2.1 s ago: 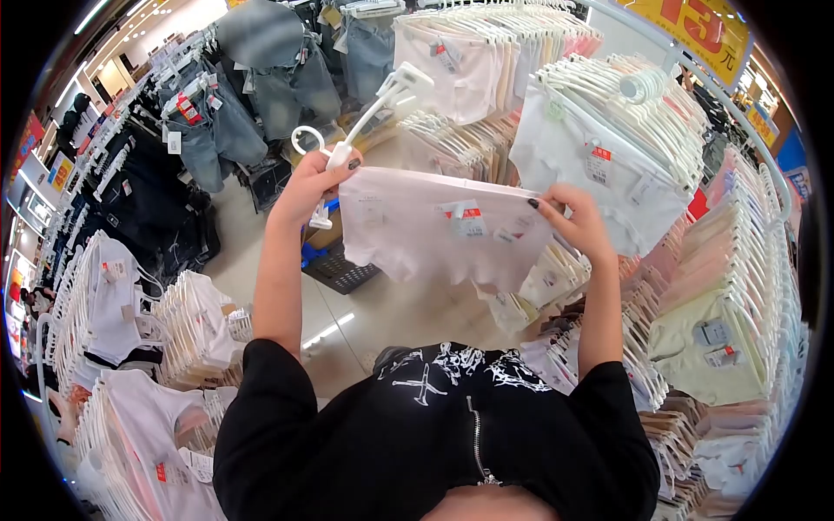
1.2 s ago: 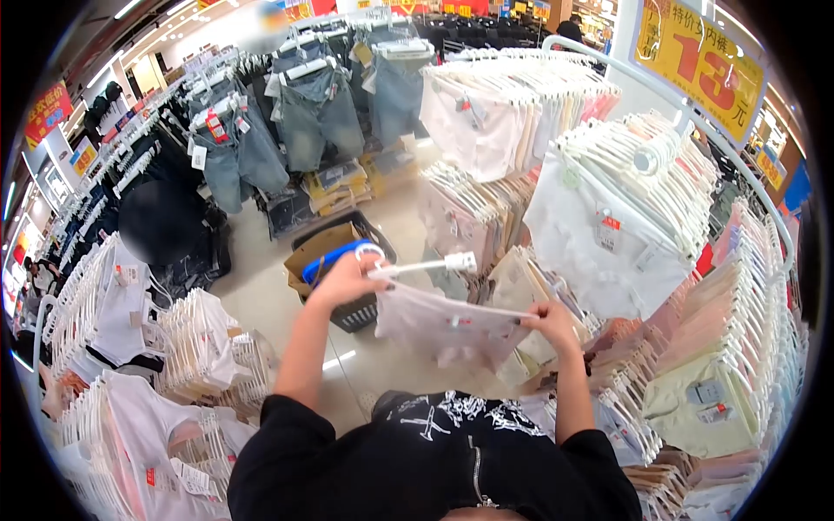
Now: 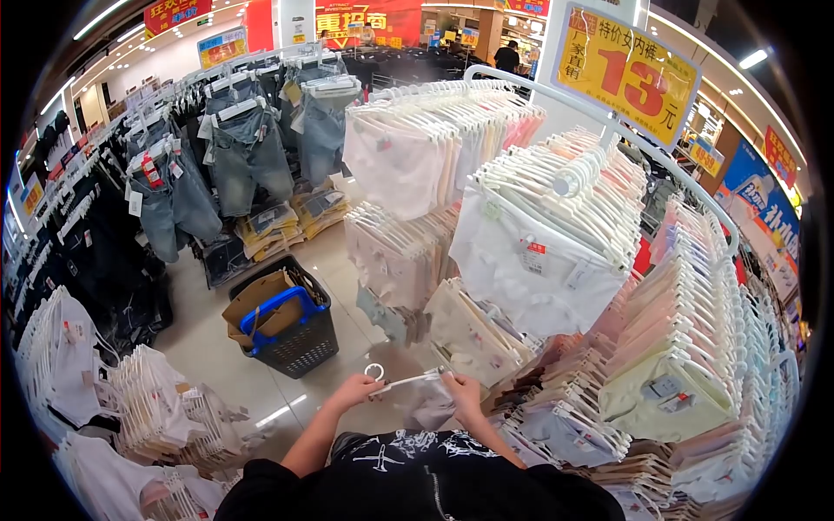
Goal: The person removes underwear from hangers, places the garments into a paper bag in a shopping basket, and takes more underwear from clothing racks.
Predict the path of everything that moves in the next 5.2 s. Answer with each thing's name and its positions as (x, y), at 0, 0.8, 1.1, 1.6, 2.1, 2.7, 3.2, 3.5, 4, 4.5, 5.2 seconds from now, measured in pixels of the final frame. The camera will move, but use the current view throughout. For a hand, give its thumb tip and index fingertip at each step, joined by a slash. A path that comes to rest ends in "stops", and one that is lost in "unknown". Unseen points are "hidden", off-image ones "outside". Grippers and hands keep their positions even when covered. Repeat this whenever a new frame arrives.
pale pink underwear: (434, 404) (414, 411) (408, 409) (369, 401) (324, 391) (309, 389) (315, 370) (294, 355) (295, 358) (307, 373) (329, 362)
white plastic clip hanger: (388, 386) (403, 388) (400, 384) (338, 383) (294, 368) (317, 351) (286, 351) (268, 346) (270, 333) (304, 316) (313, 315)
left hand: (386, 383)/(384, 395) (406, 386)/(410, 382) (404, 383)/(409, 381) (370, 374)/(374, 373) (323, 360)/(327, 355) (319, 352)/(328, 344) (306, 326)/(312, 326) (295, 319)/(296, 321) (291, 321)/(294, 318) (313, 353)/(324, 333) (300, 356)/(304, 352)
right hand: (444, 374)/(441, 379) (412, 391)/(417, 391) (409, 389)/(414, 390) (372, 387)/(376, 384) (345, 375)/(345, 371) (337, 363)/(344, 358) (330, 347)/(334, 338) (312, 331)/(312, 321) (303, 333)/(310, 330) (319, 343)/(322, 339) (369, 340)/(369, 341)

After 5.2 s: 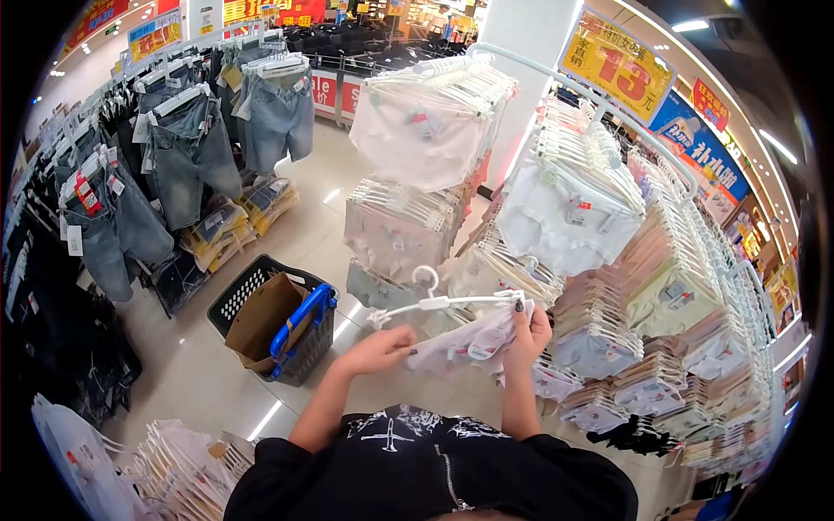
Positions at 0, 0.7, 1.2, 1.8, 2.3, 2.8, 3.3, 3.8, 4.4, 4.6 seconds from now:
pale pink underwear: (467, 344) (447, 334) (412, 358) (418, 357) (414, 361) (415, 363) (417, 362) (416, 354) (468, 349) (503, 331)
white plastic clip hanger: (437, 303) (460, 292) (421, 326) (451, 353) (453, 354) (450, 358) (448, 359) (435, 340) (481, 322) (520, 293)
left hand: (412, 354)/(411, 349) (374, 303)/(377, 295) (410, 334)/(413, 320) (402, 329)/(404, 323) (398, 328)/(399, 322) (401, 326)/(401, 323) (402, 324)/(403, 319) (398, 321)/(398, 319) (416, 307)/(418, 305) (430, 313)/(432, 310)
right hand: (519, 305)/(516, 307) (550, 306)/(544, 299) (428, 329)/(429, 308) (434, 322)/(429, 314) (438, 319)/(430, 314) (427, 325)/(421, 321) (423, 324)/(420, 316) (446, 333)/(469, 307) (508, 342)/(508, 339) (542, 313)/(544, 310)

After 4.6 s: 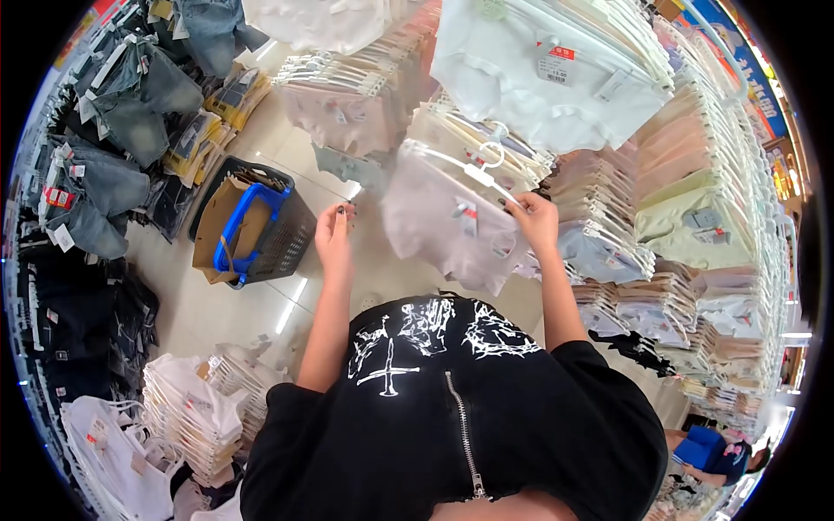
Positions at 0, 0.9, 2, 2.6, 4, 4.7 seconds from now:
pale pink underwear: (452, 224) (440, 174) hidden hidden hidden hidden
white plastic clip hanger: (477, 173) (458, 154) hidden hidden hidden hidden
black shopping basket with blue handle: (254, 223) (254, 223) (249, 223) (242, 219) (245, 120) (277, 83)
left hand: (341, 210)/(346, 205) (338, 284)/(340, 278) (223, 250)/(214, 245) (207, 233)/(199, 232) (170, 136)/(166, 132) (191, 83)/(192, 81)
right hand: (508, 204)/(513, 200) (475, 182)/(471, 174) (226, 220)/(218, 214) (218, 222)/(212, 213) (175, 134)/(172, 130) (195, 87)/(198, 85)

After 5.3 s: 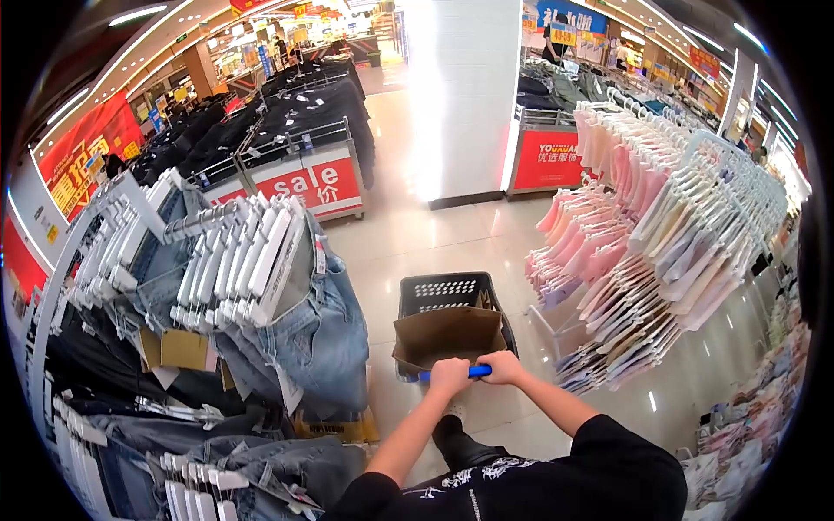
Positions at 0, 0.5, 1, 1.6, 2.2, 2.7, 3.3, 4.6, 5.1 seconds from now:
black shopping basket with blue handle: (451, 323) (458, 259) (459, 212) (481, 172) (528, 159) (550, 150) (572, 144) (623, 153) (627, 158)
left hand: (473, 378)/(464, 372) (453, 311)/(451, 307) (445, 251)/(444, 248) (465, 197)/(464, 195) (497, 168)/(499, 166) (524, 155)/(527, 155) (556, 150)/(559, 149) (602, 148)/(603, 146) (605, 144)/(606, 144)
right hand: (481, 377)/(480, 368) (466, 311)/(463, 300) (454, 251)/(457, 248) (470, 199)/(475, 202) (500, 166)/(504, 171) (528, 156)/(531, 160) (557, 154)/(564, 159) (604, 146)/(607, 150) (603, 162)/(607, 167)

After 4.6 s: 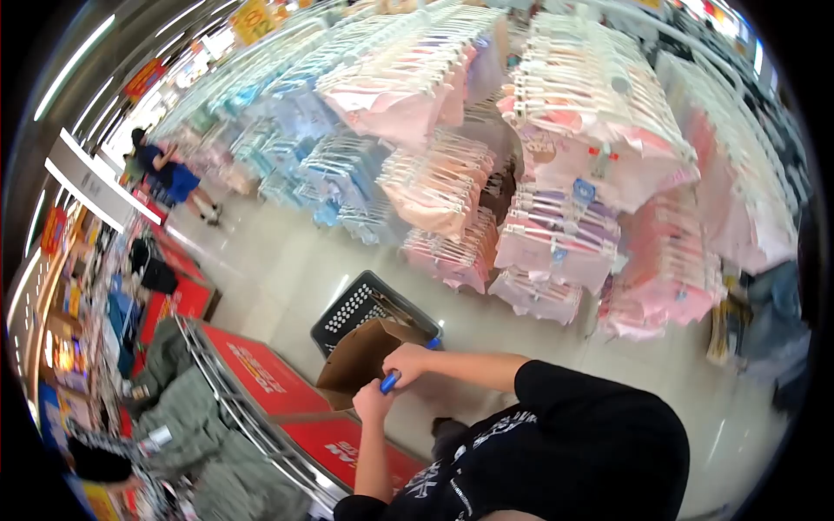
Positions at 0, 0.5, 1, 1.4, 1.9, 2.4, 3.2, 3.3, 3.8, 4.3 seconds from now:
bunch of pink printed underwear on hangers: (602, 156) (602, 156) (602, 156) (602, 156) (602, 156) (602, 156) (596, 144) (595, 138) (586, 135) (618, 144)
left hand: (391, 390)/(382, 392) (351, 391)/(346, 388) (327, 420)/(324, 414) (335, 414)/(332, 409) stops
right hand: (398, 387)/(394, 376) (422, 370)/(424, 358) (648, 172)/(666, 146) (666, 159)/(668, 137) (682, 175)/(688, 165) (678, 181)/(698, 155) (635, 122)/(639, 92) (635, 122)/(636, 92) (628, 113)/(628, 98) (650, 103)/(653, 94)

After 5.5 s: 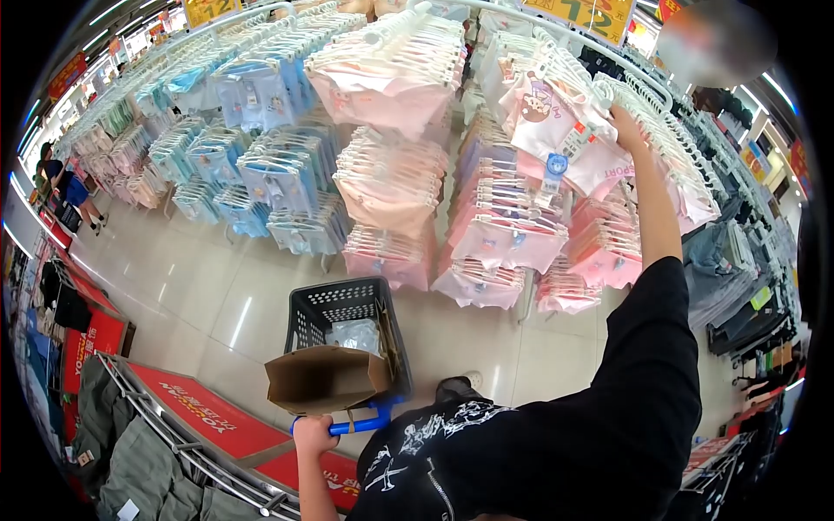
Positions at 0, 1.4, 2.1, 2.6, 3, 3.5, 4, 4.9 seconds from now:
black shopping basket with blue handle: (344, 343) (345, 345) (322, 361) (329, 373) (329, 366) (333, 368) (359, 355) (353, 365)
bunch of pink printed underwear on hangers: (568, 133) (523, 165) (406, 298) (333, 319) (329, 356) (336, 356) (361, 345) (350, 354)
left hand: (333, 432)/(327, 429) (334, 431)/(328, 428) (340, 444)/(335, 440) (353, 470)/(349, 462) (354, 468)/(349, 460) (352, 461)/(348, 456) (374, 443)/(366, 438) (398, 439)/(386, 436)
right hand: (600, 116)/(603, 108) (552, 180)/(555, 168) (437, 280)/(434, 269) (354, 306)/(352, 300) (345, 345)/(339, 335) (432, 361)/(427, 361) (385, 443)/(376, 424) (389, 428)/(392, 424)

